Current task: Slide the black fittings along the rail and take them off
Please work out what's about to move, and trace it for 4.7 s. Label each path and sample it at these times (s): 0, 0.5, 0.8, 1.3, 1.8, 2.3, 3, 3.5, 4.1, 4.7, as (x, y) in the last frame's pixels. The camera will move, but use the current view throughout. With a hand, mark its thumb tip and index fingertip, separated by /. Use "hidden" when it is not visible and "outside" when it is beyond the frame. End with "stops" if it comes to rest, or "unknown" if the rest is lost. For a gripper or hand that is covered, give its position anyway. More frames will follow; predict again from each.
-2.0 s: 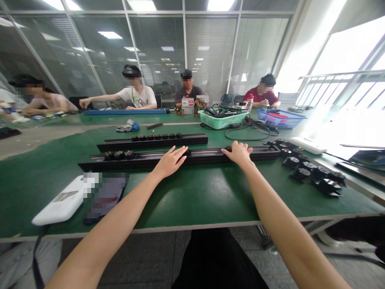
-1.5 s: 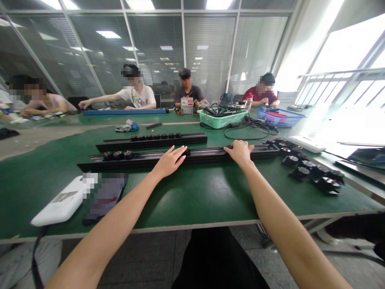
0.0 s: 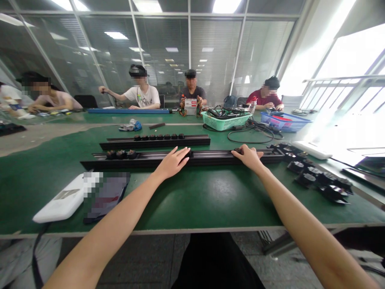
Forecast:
black plastic fitting: (239, 151) (240, 152) (242, 152) (242, 152) (243, 151) (244, 151) (245, 151) stops
right hand: (233, 152)/(239, 153) (234, 151)/(238, 151) (235, 151)/(237, 151) (236, 151)/(238, 151) (236, 151)/(239, 151) (236, 152)/(240, 152) (239, 152)/(242, 151) (239, 152)/(242, 151) (239, 152)/(242, 152) (243, 152)/(245, 151)

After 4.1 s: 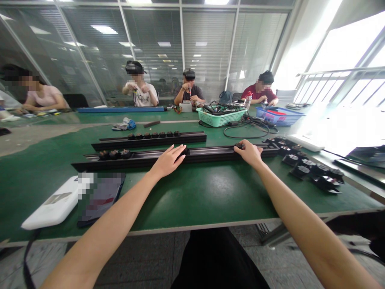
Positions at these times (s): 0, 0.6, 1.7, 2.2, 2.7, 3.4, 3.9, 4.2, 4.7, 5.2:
black plastic fitting: (241, 146) (244, 146) (248, 146) (250, 146) (252, 146) (254, 146) (256, 145) (257, 145) stops
right hand: (235, 147)/(238, 147) (239, 147)/(241, 147) (242, 147)/(246, 145) (244, 147)/(249, 146) (246, 147)/(251, 146) (249, 147)/(253, 145) (250, 146)/(255, 145) (250, 147)/(256, 146) (253, 146)/(258, 148) (254, 146)/(260, 148)

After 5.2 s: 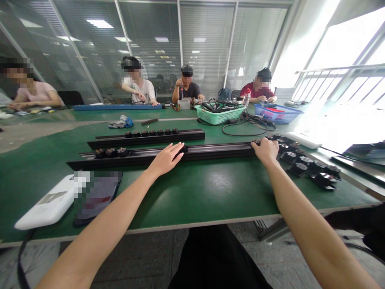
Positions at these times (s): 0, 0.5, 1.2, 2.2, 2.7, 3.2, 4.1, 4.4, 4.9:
black plastic fitting: (258, 143) (259, 143) (262, 143) (270, 142) (274, 141) (280, 141) hidden hidden hidden
left hand: (183, 154)/(185, 144) (183, 154)/(185, 144) (183, 154)/(184, 144) (183, 155)/(185, 145) (183, 154)/(185, 144) (183, 154)/(185, 144) (183, 154)/(184, 144) (183, 154)/(184, 144) (158, 143)/(159, 139)
right hand: (252, 143)/(258, 145) (253, 143)/(262, 143) (257, 143)/(264, 144) (265, 143)/(271, 142) (270, 142)/(275, 141) (278, 142)/(283, 139) (277, 140)/(282, 143) (232, 141)/(233, 137) (176, 154)/(177, 144)

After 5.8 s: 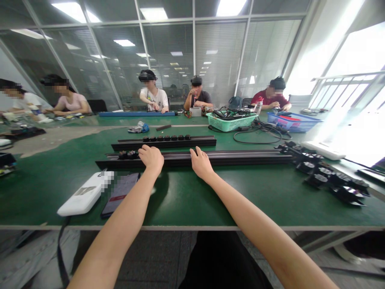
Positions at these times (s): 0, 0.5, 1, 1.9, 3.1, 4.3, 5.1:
black plastic fitting: hidden hidden hidden (195, 151) (201, 153) (205, 152) (209, 153)
black plastic fitting: (144, 153) (160, 152) (176, 153) (186, 153) stops
left hand: (154, 153)/(152, 151) (163, 154)/(165, 151) (182, 153)/(183, 153) (190, 154)/(192, 150) stops
right hand: (194, 156)/(191, 150) (195, 154)/(192, 148) (195, 154)/(192, 149) (196, 153)/(194, 149) (200, 153)/(198, 150) (205, 153)/(203, 151) (207, 153)/(206, 150)

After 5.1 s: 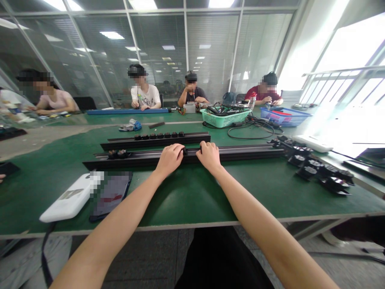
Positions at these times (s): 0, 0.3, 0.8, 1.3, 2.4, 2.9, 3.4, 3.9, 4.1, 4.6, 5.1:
black plastic fitting: (203, 150) (204, 149) (204, 149) (206, 148) (208, 147) (209, 148) (209, 147) (211, 147) (211, 147) (214, 147) (215, 146)
right hand: (201, 151)/(200, 147) (201, 150)/(200, 148) (202, 149)/(200, 148) (205, 149)/(203, 148) (207, 148)/(204, 147) (208, 148)/(205, 146) (209, 148)/(206, 147) (210, 147)/(207, 146) (211, 147)/(208, 145) (213, 146)/(210, 145) (214, 146)/(210, 145)

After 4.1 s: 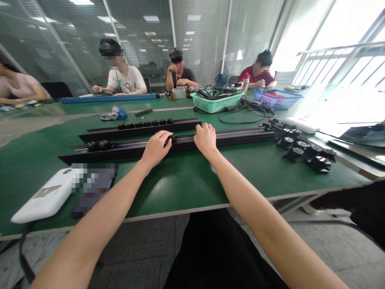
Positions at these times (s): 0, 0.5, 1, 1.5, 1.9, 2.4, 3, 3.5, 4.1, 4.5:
black plastic fitting: (201, 133) (203, 133) (205, 132) (204, 132) (206, 133) (207, 131) (210, 133) stops
right hand: (200, 134)/(197, 132) (202, 133)/(199, 131) (203, 132)/(200, 132) (202, 133)/(200, 133) (200, 131)/(200, 131) (200, 134)/(200, 134) (203, 136)/(205, 133) stops

